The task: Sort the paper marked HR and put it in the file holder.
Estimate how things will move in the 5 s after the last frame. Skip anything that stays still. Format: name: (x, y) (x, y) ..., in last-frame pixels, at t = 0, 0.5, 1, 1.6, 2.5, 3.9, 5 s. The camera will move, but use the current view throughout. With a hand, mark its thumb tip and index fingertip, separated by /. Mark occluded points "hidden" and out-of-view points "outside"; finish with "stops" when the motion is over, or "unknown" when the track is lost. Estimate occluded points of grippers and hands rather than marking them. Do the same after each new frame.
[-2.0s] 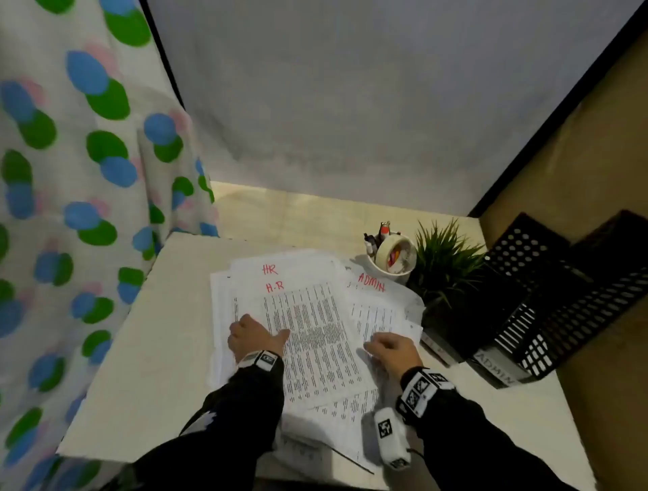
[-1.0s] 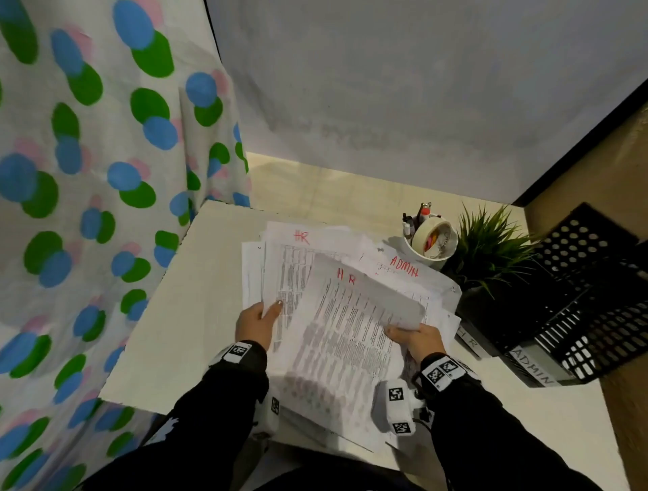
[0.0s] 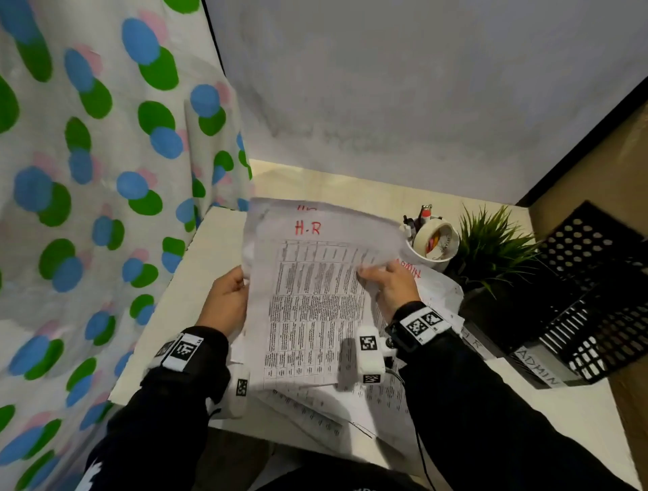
first stack of HR papers: (314, 302) (371, 376) (368, 367) (365, 368) (371, 385) (365, 369) (352, 364)
left hand: (262, 287)/(273, 277) (341, 317)/(326, 316) (323, 295)/(319, 290) (309, 322)/(320, 321) (322, 323)/(326, 319) (311, 324)/(320, 323) (275, 323)/(285, 324)
right hand: (359, 277)/(362, 259) (416, 338)/(413, 337) (405, 351)/(400, 337) (405, 338)/(409, 322) (417, 363)/(413, 338) (403, 343)/(405, 333) (395, 347)/(390, 337)

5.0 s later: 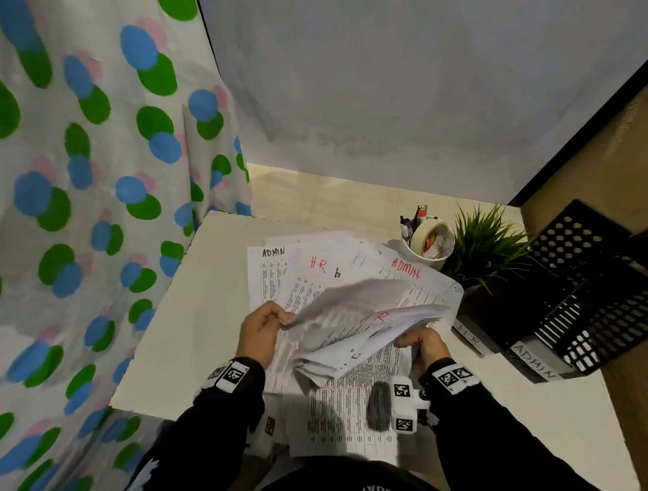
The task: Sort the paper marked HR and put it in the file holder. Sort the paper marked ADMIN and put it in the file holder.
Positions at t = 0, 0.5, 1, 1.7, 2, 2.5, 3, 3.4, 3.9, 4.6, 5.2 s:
first stack of HR papers: (352, 362) (378, 307) (384, 290) (375, 343) (367, 355) (377, 338) (411, 289) (401, 298) (517, 262) (539, 272) (528, 286)
left hand: (276, 324)/(285, 325) (340, 297)/(342, 277) (345, 289)/(348, 284) (279, 296)/(287, 293) (269, 298)/(273, 281) (321, 314)/(327, 310) (361, 291)/(363, 274) (363, 306)/(360, 309) (503, 226)/(502, 233) (520, 255)/(520, 241) (345, 290)/(323, 282)
right hand: (395, 344)/(389, 335) (414, 284)/(442, 255) (391, 301)/(406, 282) (400, 341)/(415, 312) (392, 358)/(395, 348) (407, 345)/(403, 330) (426, 304)/(438, 283) (423, 324)/(432, 310) (487, 341)/(483, 331) (491, 344)/(484, 331) (430, 344)/(430, 337)

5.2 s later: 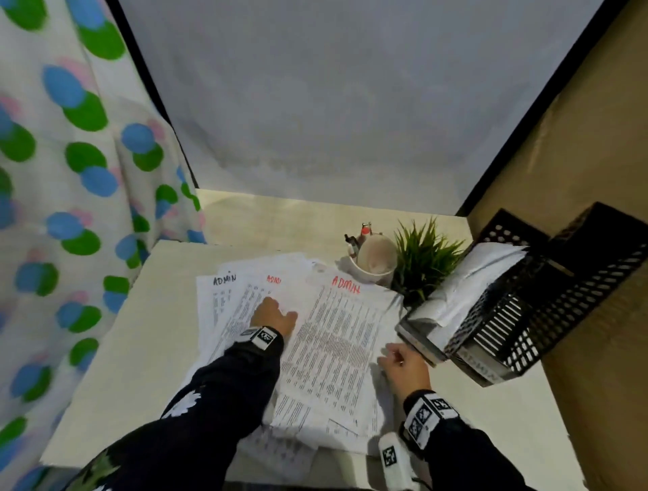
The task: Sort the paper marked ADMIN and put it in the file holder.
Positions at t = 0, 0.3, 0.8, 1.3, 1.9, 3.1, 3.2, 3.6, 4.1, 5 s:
stack of ADMIN papers: (332, 346) (332, 346) (327, 372) (308, 404) (313, 372) (308, 404) (311, 405) (313, 387) (302, 370) (324, 413)
left hand: (295, 312)/(275, 305) (302, 345)/(270, 325) (266, 368)/(284, 367) (274, 340)/(261, 329) (256, 360)/(276, 347) (251, 372)/(261, 369) (227, 356)/(242, 344) (202, 345)/(198, 355) (236, 314)/(251, 305) (280, 345)/(273, 349)
right hand: (381, 359)/(381, 351) (345, 361)/(359, 352) (351, 346)/(362, 341) (342, 372)/(339, 369) (345, 366)/(356, 342) (360, 358)/(355, 343) (356, 365)/(352, 355) (354, 375)/(357, 364) (349, 355)/(354, 344) (374, 391)/(375, 382)

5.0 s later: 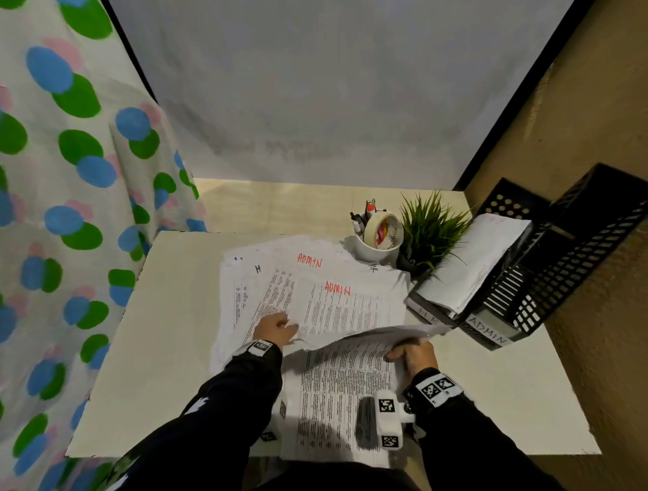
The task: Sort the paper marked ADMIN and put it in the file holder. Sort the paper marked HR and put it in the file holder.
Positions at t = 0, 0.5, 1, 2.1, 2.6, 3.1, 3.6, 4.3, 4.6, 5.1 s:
stack of ADMIN papers: (344, 385) (339, 346) (341, 378) (335, 273) (351, 301) (396, 296) (562, 252) (556, 247) (558, 266) (558, 266)
left hand: (294, 325)/(288, 328) (283, 304)/(300, 299) (261, 319)/(250, 307) (301, 276)/(292, 271) (328, 293)/(320, 283) (369, 303)/(372, 306) (532, 238)/(558, 223) (542, 284)/(524, 286) (463, 258)/(450, 276) (318, 332)/(304, 319)
right hand: (390, 361)/(391, 352) (376, 325)/(382, 315) (394, 345)/(398, 338) (368, 286)/(375, 271) (373, 310)/(381, 298) (423, 339)/(421, 327) (557, 290)/(572, 285) (544, 296)/(554, 287) (507, 337)/(510, 355) (388, 343)/(396, 340)

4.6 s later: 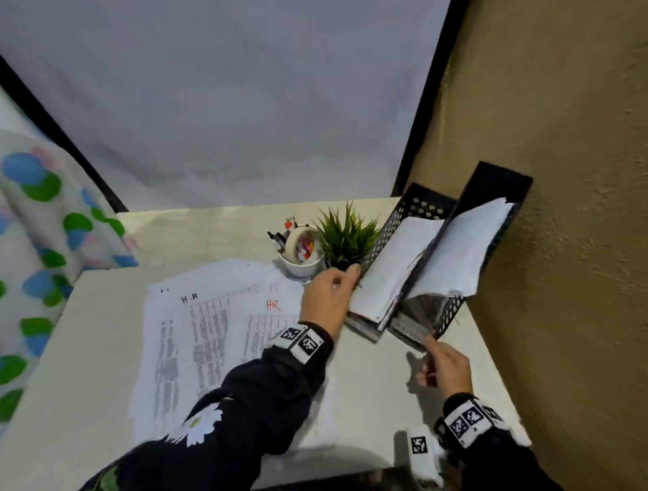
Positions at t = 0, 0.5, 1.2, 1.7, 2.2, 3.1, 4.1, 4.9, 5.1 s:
second stack of HR papers: (268, 329) (268, 329) (233, 396) (233, 378) (255, 374) (242, 403) (239, 388) (230, 412) (220, 392)
left hand: (357, 267)/(353, 285) (243, 358)/(232, 345) (182, 359)/(163, 356) (195, 325)/(194, 321) (180, 344)/(188, 330) (199, 350)/(205, 352) (185, 379)/(145, 380) (101, 377)/(117, 369) (152, 372)/(167, 364)
right hand: (421, 338)/(424, 356) (313, 360)/(326, 355) (292, 357)/(296, 351) (294, 353)/(300, 343) (316, 342)/(319, 336) (294, 373)/(294, 355) (296, 356)/(294, 350) (295, 370)/(286, 359) (282, 357)/(280, 339)

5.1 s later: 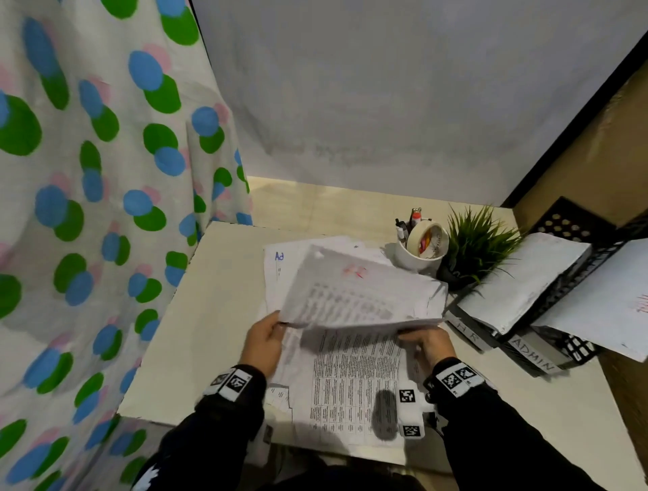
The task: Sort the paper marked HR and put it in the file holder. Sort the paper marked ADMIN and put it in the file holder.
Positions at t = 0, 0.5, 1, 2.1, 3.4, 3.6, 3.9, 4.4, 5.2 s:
second stack of HR papers: (356, 359) (389, 288) (380, 295) (456, 215) (545, 250) (539, 243) (538, 264) stops
sheet marked ADMIN in black: (391, 272) (391, 272) (391, 272) (391, 272) (391, 272) (391, 272) (391, 272) (391, 272) (372, 377)
left hand: (285, 324)/(300, 320) (351, 291)/(350, 279) (357, 308)/(355, 315) (436, 211)/(433, 225) (518, 261)/(518, 248) (535, 238)/(528, 234) (384, 273)/(388, 267) (310, 335)/(298, 321) (299, 323)/(272, 318)
right hand: (396, 342)/(395, 325) (426, 282)/(434, 270) (438, 325)/(437, 306) (494, 279)/(529, 293) (529, 280)/(533, 249) (524, 271)/(557, 228) (468, 261)/(483, 280) (380, 350)/(393, 334) (404, 361)/(396, 358)

